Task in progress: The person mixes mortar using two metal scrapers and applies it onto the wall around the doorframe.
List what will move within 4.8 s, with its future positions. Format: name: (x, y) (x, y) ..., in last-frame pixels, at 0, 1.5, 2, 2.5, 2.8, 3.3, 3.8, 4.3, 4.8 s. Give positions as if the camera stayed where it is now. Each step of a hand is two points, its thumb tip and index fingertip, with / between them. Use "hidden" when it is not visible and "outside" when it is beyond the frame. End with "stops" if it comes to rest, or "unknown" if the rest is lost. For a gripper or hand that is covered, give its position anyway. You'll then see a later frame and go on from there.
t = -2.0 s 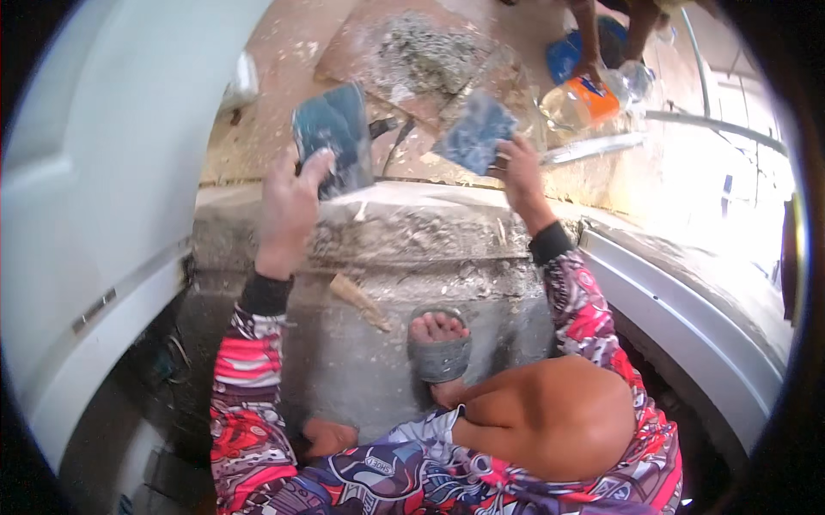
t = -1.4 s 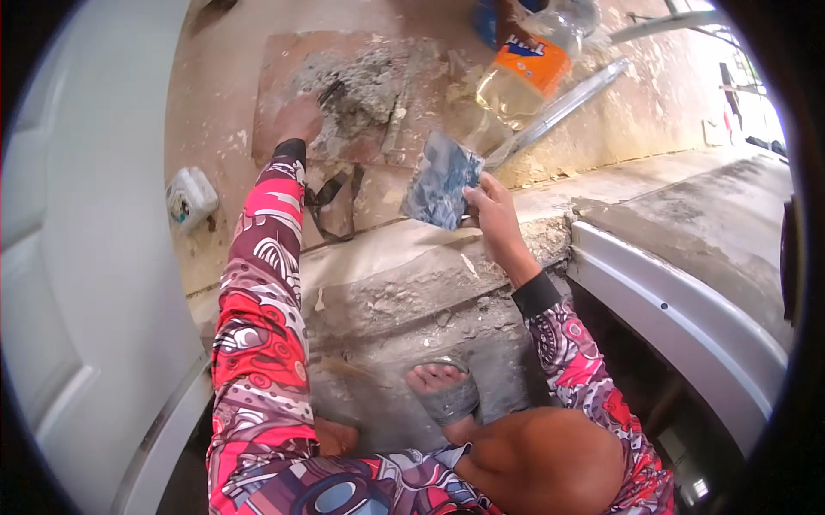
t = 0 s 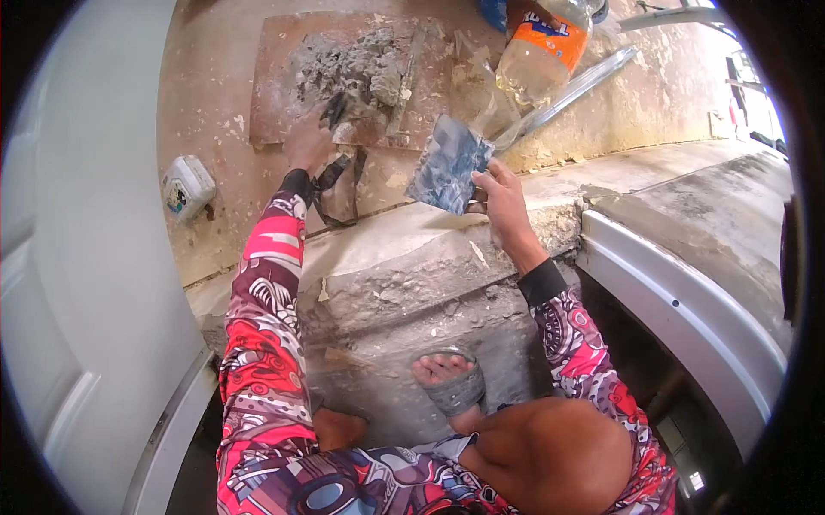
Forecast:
flat metal scraper: (334, 111) (344, 122) (298, 140) (271, 154) (214, 154) (252, 259) (212, 273) (299, 310) (271, 326)
flat metal scraper: (450, 165) (431, 147) (359, 113) (360, 119) (372, 113) (318, 245) (342, 231) (333, 241) (343, 226)
left hand: (326, 128)/(326, 107) (339, 126)/(340, 116) (267, 184)/(275, 129) (242, 206)/(237, 152) (202, 209)/(195, 170) (210, 248)/(229, 226) (221, 302)/(228, 283) (297, 328)/(293, 320) (285, 349)/(282, 338)
right hand: (474, 174)/(470, 163) (452, 150)/(450, 139) (381, 124)/(374, 107) (403, 132)/(390, 100) (437, 122)/(418, 89) (351, 240)/(326, 205) (389, 233)/(375, 201) (388, 241)/(371, 202) (397, 237)/(376, 193)

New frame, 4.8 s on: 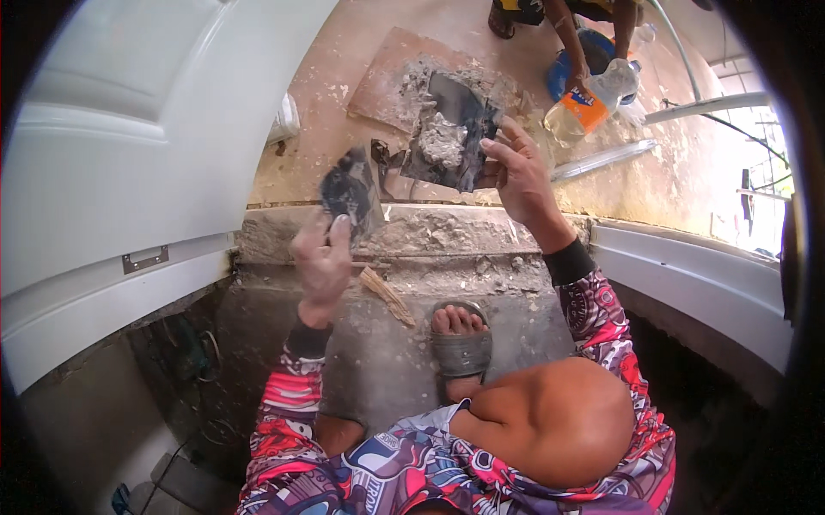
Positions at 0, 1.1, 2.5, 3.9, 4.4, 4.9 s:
flat metal scraper: (351, 196) (192, 386) (203, 358) (174, 325) (141, 317) (181, 349)
flat metal scraper: (451, 133) (270, 318) (249, 325) (260, 314) (258, 310) (248, 310)
left hand: (350, 222)/(351, 213) (189, 403)/(184, 397) (205, 379)/(196, 366) (180, 345)/(178, 354) (151, 341)/(148, 348) (178, 372)/(176, 378)
right hand: (485, 144)/(477, 122) (281, 311)/(272, 294) (258, 329)/(253, 321) (276, 318)/(270, 305) (275, 314)/(267, 298) (264, 314)/(256, 296)

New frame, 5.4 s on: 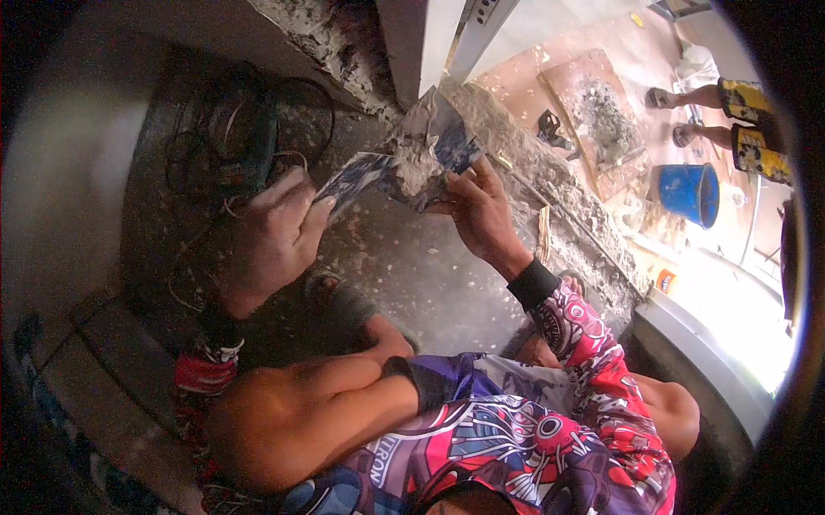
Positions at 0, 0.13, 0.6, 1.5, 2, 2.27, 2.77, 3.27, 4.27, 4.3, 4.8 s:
flat metal scraper: (353, 180) (366, 179) (367, 156) (350, 103) (356, 69) (357, 59) (291, 98) (308, 35) (362, 193) (361, 196) (380, 195)
flat metal scraper: (428, 149) (424, 153) (423, 151) (423, 165) (426, 165) (426, 163) (422, 167) (416, 170) (419, 151) stops
left hand: (326, 199)/(312, 205) (334, 210)/(323, 212) (327, 188)/(330, 170) (329, 134)/(312, 147) (355, 120)/(344, 123) (329, 107)/(315, 114) (273, 136)/(255, 156) (286, 87)/(273, 105) (327, 229)/(320, 232) (331, 235)/(322, 241) (353, 231)/(341, 240)

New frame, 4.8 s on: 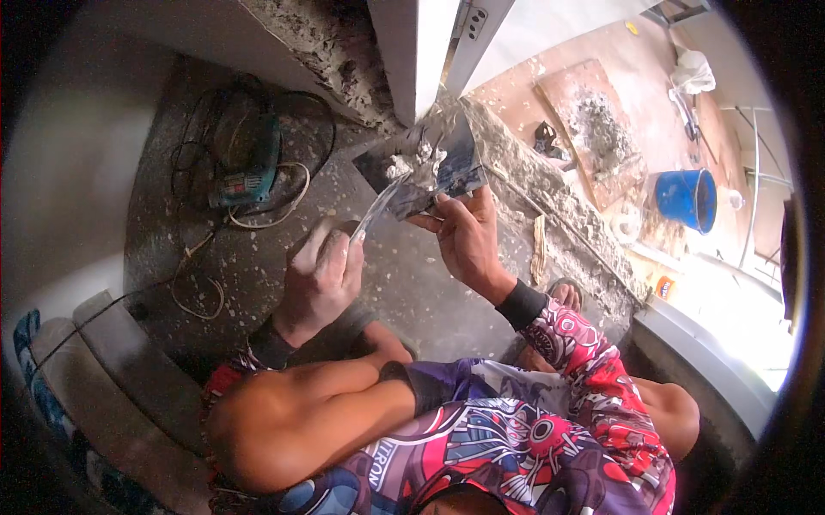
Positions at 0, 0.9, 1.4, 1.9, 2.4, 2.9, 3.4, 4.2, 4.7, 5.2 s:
flat metal scraper: (380, 203) (345, 112) (388, 72) (382, 74) (338, 155) (339, 171) (382, 116) (407, 111) (406, 93) (458, 191)
flat metal scraper: (423, 161) (424, 159) (417, 165) (413, 169) (465, 205) (487, 218) (515, 194) (530, 199) (535, 194) (534, 133)
left hand: (355, 237)/(343, 246) (319, 141)/(319, 127) (331, 89)/(335, 76) (316, 83)/(326, 75) (302, 191)/(300, 190) (327, 217)/(321, 213) (416, 148)/(409, 145) (422, 143)/(408, 125) (437, 124)/(422, 109) (475, 212)/(474, 214)
right hand: (443, 195)/(450, 165) (451, 183)/(455, 155) (442, 190)/(445, 162) (440, 193)/(439, 163) (498, 203)/(478, 177) (518, 201)/(489, 188) (548, 193)/(531, 178) (558, 197)/(536, 174) (567, 198)/(540, 172) (570, 138)/(551, 119)

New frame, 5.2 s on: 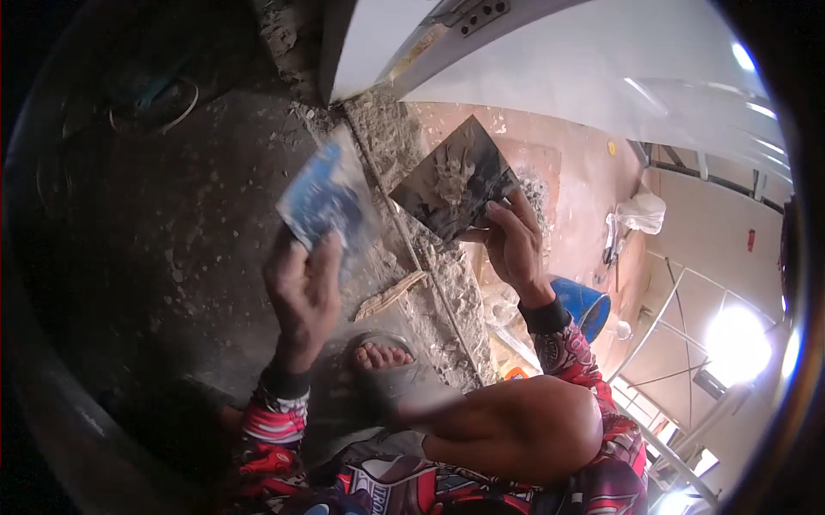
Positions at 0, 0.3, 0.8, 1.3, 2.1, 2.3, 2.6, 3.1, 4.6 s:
flat metal scraper: (327, 200) (410, 238) (364, 176) (313, 69) (353, 91) (320, 91) (334, 47) (283, 110) (239, 9)
flat metal scraper: (456, 179) (442, 182) (451, 223) (462, 215) (452, 222) (455, 221) (460, 219) (460, 220) (469, 226)
left hand: (333, 235)/(332, 236) (402, 250)/(402, 238) (361, 208)/(370, 191) (322, 137)/(312, 118) (360, 142)/(354, 111) (335, 154)/(330, 137) (351, 96)/(347, 93) (292, 155)/(294, 150) (140, 79)/(119, 14)
right hand: (494, 205)/(483, 175) (469, 223)/(467, 182) (491, 260)/(475, 221) (496, 236)/(484, 227) (486, 243)/(476, 230) (487, 244)/(478, 235) (491, 244)/(483, 231) (494, 245)/(482, 224) (492, 255)/(481, 232)

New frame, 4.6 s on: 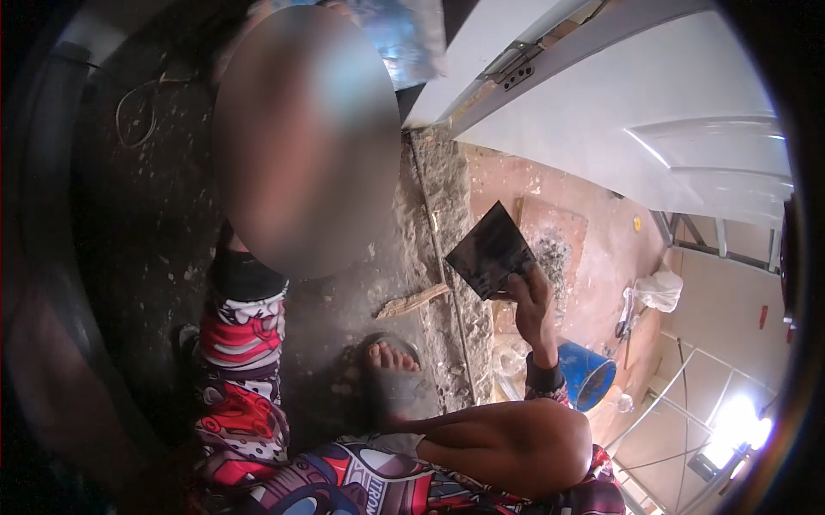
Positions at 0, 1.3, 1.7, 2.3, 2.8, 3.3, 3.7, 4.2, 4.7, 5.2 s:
flat metal scraper: (393, 45) (472, 238) (512, 240) (528, 261) (535, 280) (518, 289) (537, 295) (555, 261) (525, 275) (516, 290)
flat metal scraper: (491, 250) (519, 265) (549, 292) (523, 322) (509, 308) (503, 296) (514, 304) (520, 291) (507, 302) (503, 298)
left hand: (330, 54)/(333, 13) (478, 207)/(483, 211) (515, 224)/(512, 230) (520, 256)/(527, 253) (534, 288)/(528, 283) (517, 282)/(519, 285) (528, 293)/(537, 300) (553, 265)/(554, 258) (519, 275)/(522, 276) (513, 285)/(516, 291)
right hand: (508, 276)/(501, 256) (539, 281)/(539, 273) (557, 315)/(560, 301) (519, 339)/(523, 334) (508, 322)/(509, 316) (505, 306)/(507, 304) (510, 318)/(516, 315) (518, 311)/(522, 308) (511, 314)/(510, 311) (505, 303)/(511, 298)

